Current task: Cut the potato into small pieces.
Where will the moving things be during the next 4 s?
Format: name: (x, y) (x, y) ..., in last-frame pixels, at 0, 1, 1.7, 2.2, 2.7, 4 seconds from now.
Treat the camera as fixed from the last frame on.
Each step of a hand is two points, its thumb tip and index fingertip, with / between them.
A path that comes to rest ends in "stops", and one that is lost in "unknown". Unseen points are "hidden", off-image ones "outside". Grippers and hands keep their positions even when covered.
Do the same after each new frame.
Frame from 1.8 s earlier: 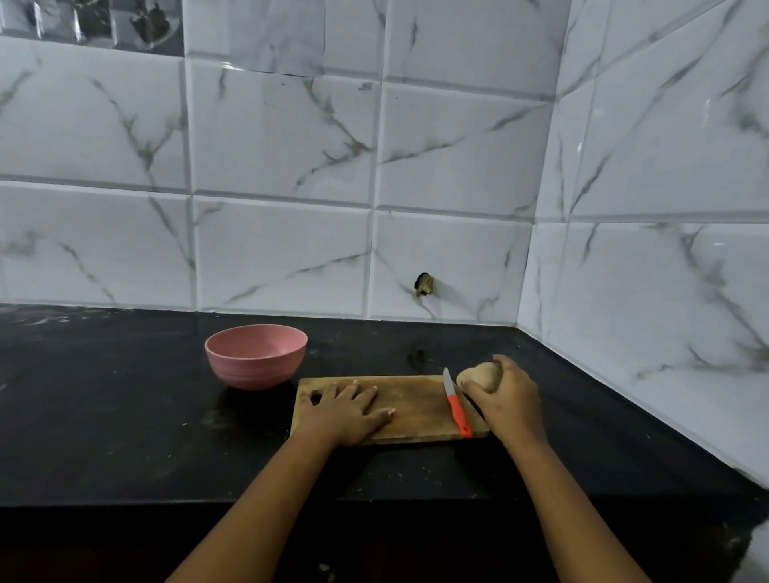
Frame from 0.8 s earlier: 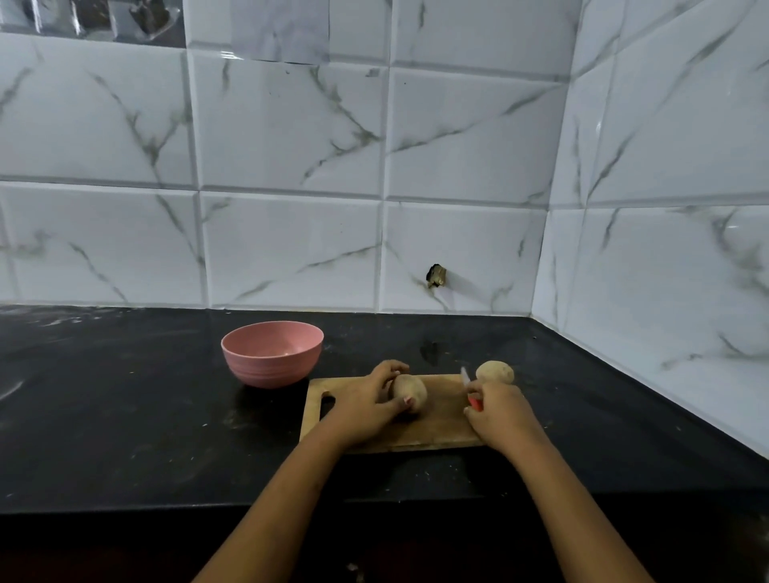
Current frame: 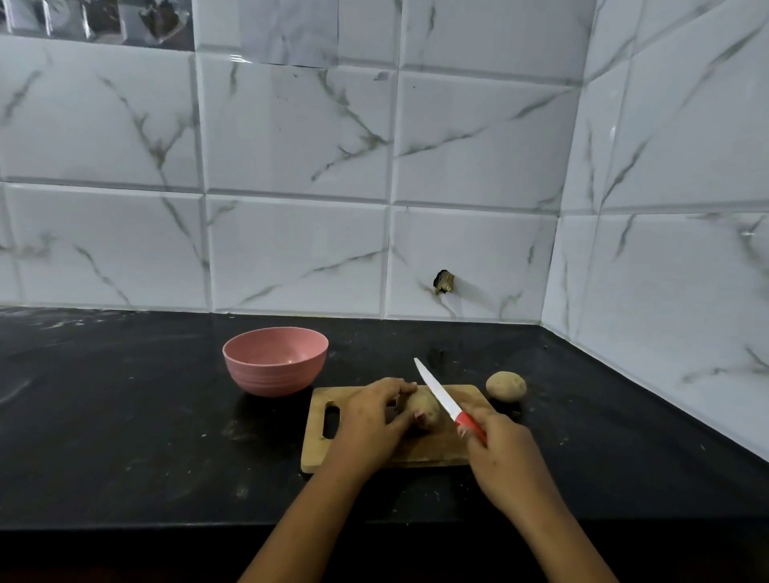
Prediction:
red-handled knife: (451, 404) (422, 397) (426, 412) (441, 427) (420, 407) (438, 431)
right hand: (460, 414)/(455, 391) (448, 416)/(437, 366) (451, 421)/(432, 387) (453, 445)/(450, 431) (441, 448)/(436, 428) (445, 440)/(447, 445)

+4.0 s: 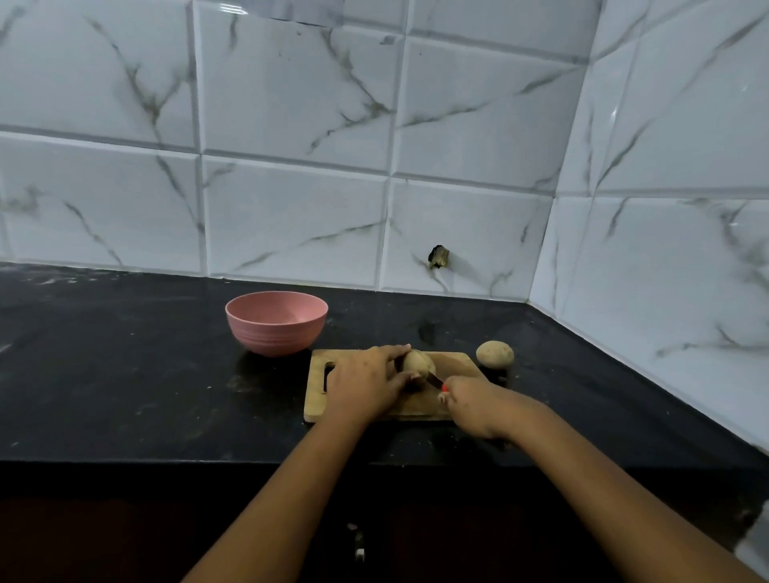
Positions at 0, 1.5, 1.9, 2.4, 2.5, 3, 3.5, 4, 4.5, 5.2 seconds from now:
red-handled knife: (437, 382) (449, 365) (438, 335) (453, 322) (466, 324) (468, 344) (414, 374) (398, 368) (417, 393) (401, 367)
potato: (417, 367) (404, 367) (395, 364) (392, 368) (393, 374) stops
potato half: hidden (425, 365) (430, 352) (441, 349) (454, 357) (461, 371) stops
left hand: (415, 367)/(408, 337) (417, 378)/(401, 351) (400, 376)/(391, 349) (384, 335)/(378, 359) (386, 335)/(378, 361) (393, 359)/(389, 353) (392, 374)/(391, 348) (392, 374)/(392, 348) (391, 376)/(390, 354) (389, 373)/(393, 361)
right hand: (439, 398)/(440, 403) (457, 376)/(458, 393) (417, 364)/(441, 353) (437, 334)/(441, 349) (459, 332)/(454, 352) (469, 355)/(478, 354) (420, 397)/(421, 398) (420, 413)/(414, 396) (436, 423)/(435, 434) (413, 405)/(410, 403)

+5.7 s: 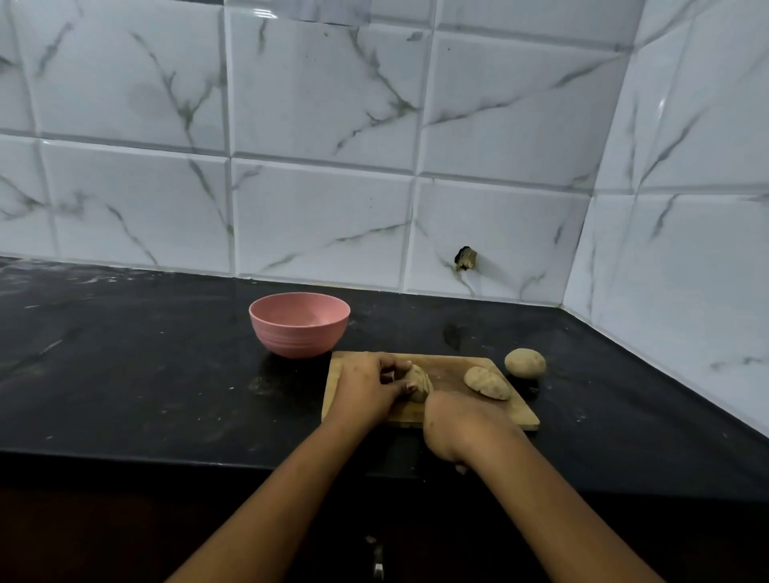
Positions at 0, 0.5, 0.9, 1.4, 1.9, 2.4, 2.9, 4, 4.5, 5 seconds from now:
red-handled knife: (426, 387) (428, 402) (423, 393) (434, 366) (419, 368) (423, 402) (428, 372) (397, 363) (419, 406) (440, 387)
potato: (417, 383) (416, 381) (416, 380) (413, 379) (418, 380) (421, 381) (420, 380) (421, 372) (422, 379) (399, 383)
left hand: (413, 381)/(410, 359) (410, 376)/(404, 356) (413, 376)/(408, 358) (411, 377)/(411, 361) (408, 377)/(409, 361) (405, 375)/(404, 355) (406, 377)/(407, 359) (395, 381)/(405, 368) (402, 374)/(405, 357) (404, 381)/(404, 368)
right hand: (444, 434)/(438, 437) (441, 439)/(447, 454) (428, 426)/(434, 418) (442, 393)/(441, 396) (432, 415)/(431, 414) (438, 437)/(434, 441) (440, 387)/(436, 393) (417, 415)/(415, 405) (431, 437)/(431, 448) (451, 409)/(453, 416)

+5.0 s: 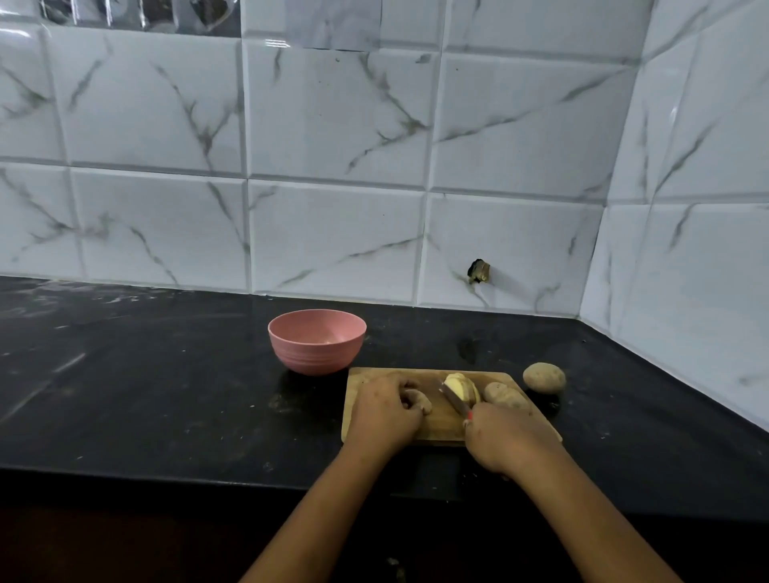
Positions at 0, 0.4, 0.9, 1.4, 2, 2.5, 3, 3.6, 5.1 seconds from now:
red-handled knife: (459, 404) (432, 404) (421, 396) (430, 418) (436, 401) (421, 396) (442, 413) (432, 370) (421, 418)
potato: (417, 400) (418, 405) (415, 403) (420, 401) (423, 403) (419, 402) (426, 407) (416, 387) (411, 423)
left hand: (422, 398)/(422, 385) (418, 399)/(422, 389) (412, 397)/(415, 388) (411, 396)/(413, 391) (420, 398)/(421, 383) (419, 404)/(421, 396) (412, 391)/(416, 383) (405, 383)/(427, 383) (406, 408)/(403, 414)
right hand: (471, 427)/(473, 433) (441, 433)/(442, 436) (434, 446)/(435, 437) (449, 463)/(453, 474) (448, 429)/(450, 443) (443, 435)/(441, 442) (459, 442)/(463, 465) (431, 405)/(439, 400) (435, 460)/(433, 446)

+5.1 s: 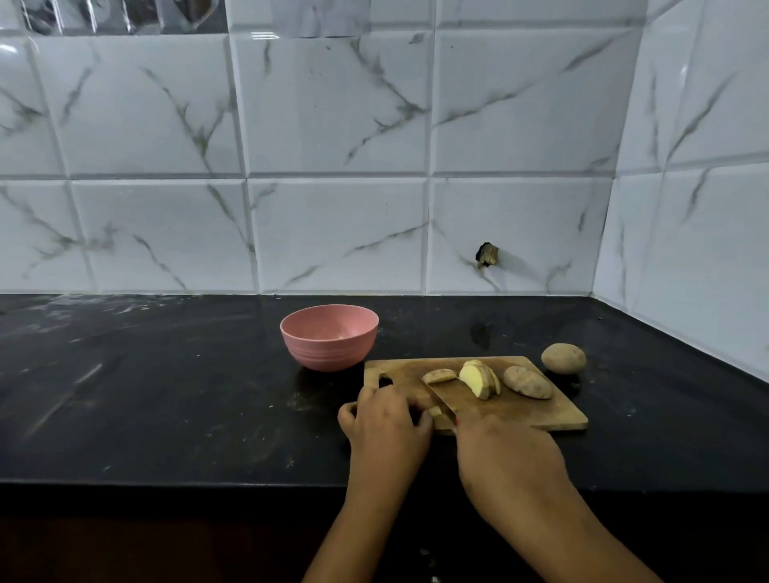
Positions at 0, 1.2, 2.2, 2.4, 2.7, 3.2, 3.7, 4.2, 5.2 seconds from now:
red-handled knife: (443, 408) (435, 415) (481, 377) (480, 386) (484, 395) (491, 392) (500, 393) (475, 413) (459, 409)
potato: (433, 412) (427, 409) (443, 375) (443, 375) (447, 374) (445, 377) (446, 373) (430, 397) (438, 405)
left hand: (427, 398)/(424, 404) (421, 397)/(425, 406) (422, 351)/(444, 335) (422, 356)/(428, 330) (439, 371)/(449, 356) (444, 366)/(435, 358) (441, 364)/(444, 352) (429, 389)/(423, 377) (438, 390)/(437, 388)
right hand: (461, 449)/(457, 434) (443, 455)/(444, 439) (496, 396)/(494, 413) (491, 401)/(493, 416) (490, 406)/(492, 423) (498, 404)/(500, 425) (508, 408)/(507, 425) (483, 422)/(483, 437) (463, 442)/(466, 431)

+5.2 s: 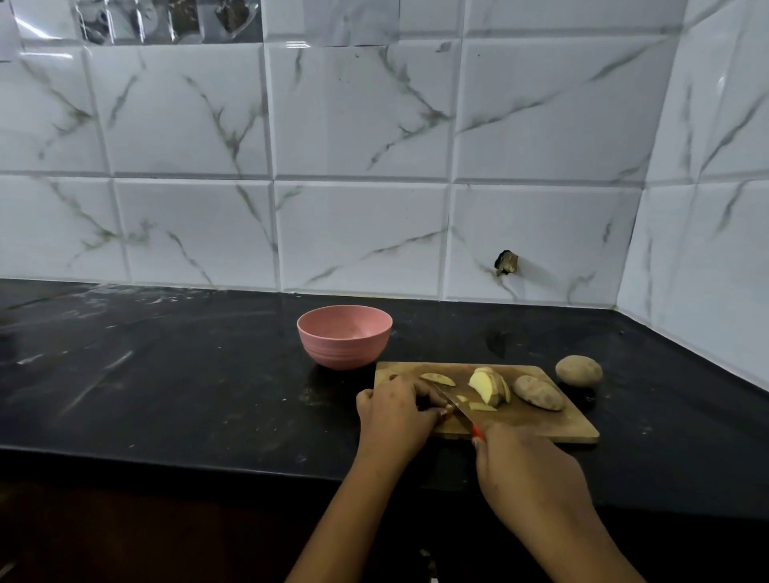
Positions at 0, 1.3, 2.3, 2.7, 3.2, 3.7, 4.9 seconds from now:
red-handled knife: (465, 415) (452, 413) (490, 410) (482, 404) (447, 408) (449, 401) (531, 391)
potato: (445, 410) (442, 410) (443, 381) (440, 398) (436, 408) (431, 408) (487, 414)
left hand: (446, 394)/(445, 393) (433, 401)/(433, 412) (435, 368)/(447, 352) (446, 392)/(440, 387) (433, 396)/(429, 396) (426, 397)/(425, 395) (509, 398)/(504, 363)
right hand: (468, 447)/(472, 438) (463, 443)/(460, 425) (499, 417)/(496, 439) (494, 412)/(495, 430) (467, 441)/(461, 417) (463, 421)/(460, 407) (543, 400)/(530, 420)

